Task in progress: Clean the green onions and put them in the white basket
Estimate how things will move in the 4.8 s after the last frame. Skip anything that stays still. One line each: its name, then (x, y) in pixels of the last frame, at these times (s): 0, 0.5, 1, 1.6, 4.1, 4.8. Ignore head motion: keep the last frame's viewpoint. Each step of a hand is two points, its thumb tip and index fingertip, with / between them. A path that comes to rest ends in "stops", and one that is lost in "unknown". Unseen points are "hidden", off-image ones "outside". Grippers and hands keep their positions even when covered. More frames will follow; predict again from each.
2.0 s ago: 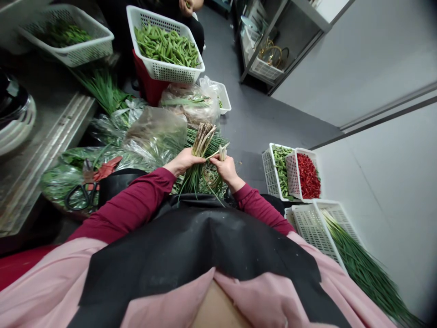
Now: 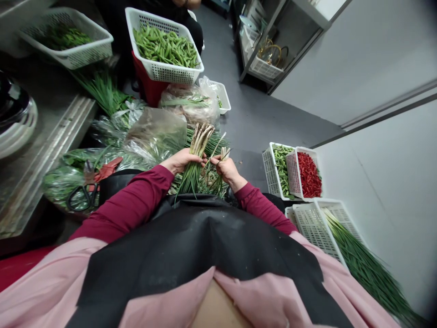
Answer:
small bunch of peeled green onions: (222, 169) (231, 166) (250, 165) (243, 156) (242, 168) (239, 167)
right hand: (209, 158)/(212, 160) (223, 149)/(225, 150) (239, 157)/(243, 158) (249, 135)/(243, 140) (228, 158)/(231, 150) (229, 152)/(230, 158)

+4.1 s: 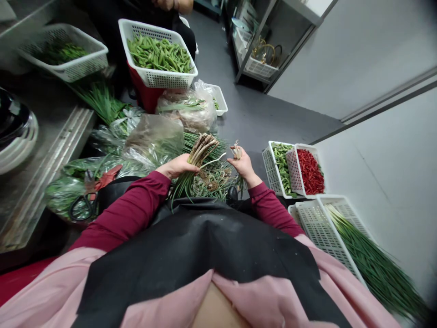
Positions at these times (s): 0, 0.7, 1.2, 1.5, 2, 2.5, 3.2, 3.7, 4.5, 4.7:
small bunch of peeled green onions: (240, 169) (238, 168) (230, 174) (226, 165) (216, 171) (217, 171) (217, 172) (231, 167) (228, 170) (226, 164)
left hand: (200, 171)/(198, 167) (200, 171)/(198, 167) (201, 168)/(200, 163) (203, 167)/(204, 163) (200, 167)/(208, 159) (204, 167)/(204, 163) (207, 167)/(206, 161) (203, 168)/(201, 165) (203, 171)/(201, 167) (202, 168)/(205, 163)
right hand: (225, 159)/(228, 151) (227, 153)/(228, 160) (220, 156)/(220, 161) (225, 145)/(225, 153) (199, 161)/(203, 161) (208, 157)/(211, 158) (206, 156)/(211, 159) (223, 153)/(226, 152) (217, 154)/(217, 155) (227, 142)/(226, 153)

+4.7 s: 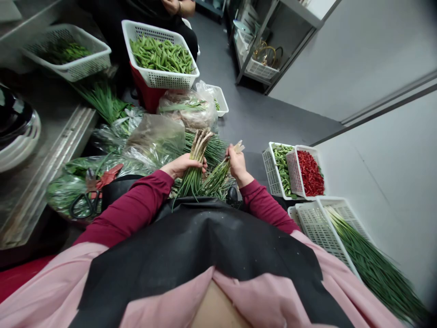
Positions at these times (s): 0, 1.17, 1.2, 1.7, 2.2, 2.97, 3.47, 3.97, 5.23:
small bunch of peeled green onions: (227, 164) (220, 173) (220, 173) (249, 161) (238, 164) (219, 170) (220, 171) (227, 168) (234, 171)
right hand: (227, 142)/(226, 153) (208, 164)/(211, 166) (208, 164)/(212, 166) (252, 140)/(257, 141) unknown

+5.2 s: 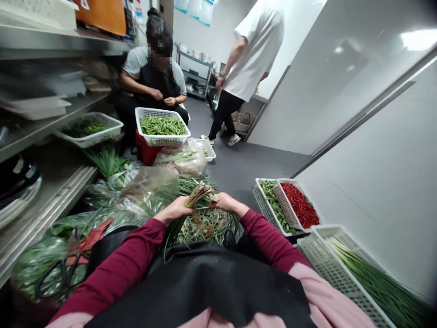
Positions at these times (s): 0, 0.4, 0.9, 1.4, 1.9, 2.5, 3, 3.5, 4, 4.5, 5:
bunch of unpeeled green onions: (186, 207) (189, 209) (172, 205) (184, 208) (191, 205) (188, 203) (192, 207) (188, 206) (181, 207) stops
small bunch of peeled green onions: (225, 210) (225, 217) (237, 212) (230, 209) (222, 204) (208, 211) (213, 213) (221, 206) (233, 205) (217, 212) (232, 203)
left hand: (196, 212)/(195, 209) (197, 216)/(195, 213) (185, 203)/(181, 201) (197, 205)/(193, 203) (201, 206)/(202, 202) (198, 198)/(198, 198) (203, 208)/(199, 205) (199, 209)/(196, 206) (189, 214)/(188, 209) stops
right hand: (210, 208)/(211, 208) (211, 212)/(212, 212) (227, 196)/(225, 199) unknown

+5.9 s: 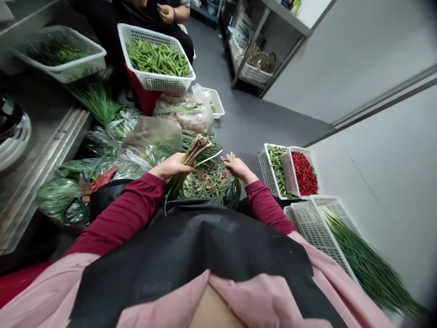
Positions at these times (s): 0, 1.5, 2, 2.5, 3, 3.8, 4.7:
bunch of unpeeled green onions: (184, 165) (194, 166) (192, 165) (195, 167) (197, 168) (183, 164) (190, 163)
small bunch of peeled green onions: (236, 175) (214, 172) (218, 169) (220, 169) (219, 176) (258, 170) (231, 164)
left hand: (195, 171)/(194, 167) (203, 170)/(208, 161) (201, 167)/(204, 163) (208, 171)/(204, 167) (206, 172)/(203, 168) (193, 167)/(189, 164) (197, 164)/(204, 158)
right hand: (225, 161)/(225, 160) (200, 161)/(205, 164) (208, 157)/(215, 159) (209, 155)/(213, 159) (206, 169)/(211, 169) (255, 152)/(259, 152) (232, 143)/(228, 146)

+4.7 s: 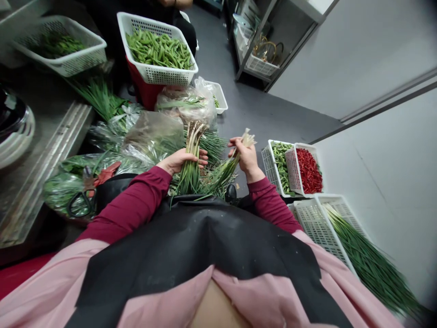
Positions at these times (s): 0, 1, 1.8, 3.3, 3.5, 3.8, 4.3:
small bunch of peeled green onions: (234, 160) (221, 172) (260, 162) (217, 171) (219, 171) (219, 171) (225, 169)
left hand: (198, 160)/(205, 154) (207, 166)/(208, 161) (201, 169)/(198, 166) (204, 159)/(201, 159) (209, 166)/(206, 162) (209, 170)/(210, 161) (204, 166)/(204, 164)
right hand: (234, 139)/(230, 142) (209, 161)/(212, 163) (262, 142)/(265, 143) (203, 163)/(209, 163) (206, 159)/(212, 161) (206, 160)/(208, 158) (215, 158)/(218, 161)

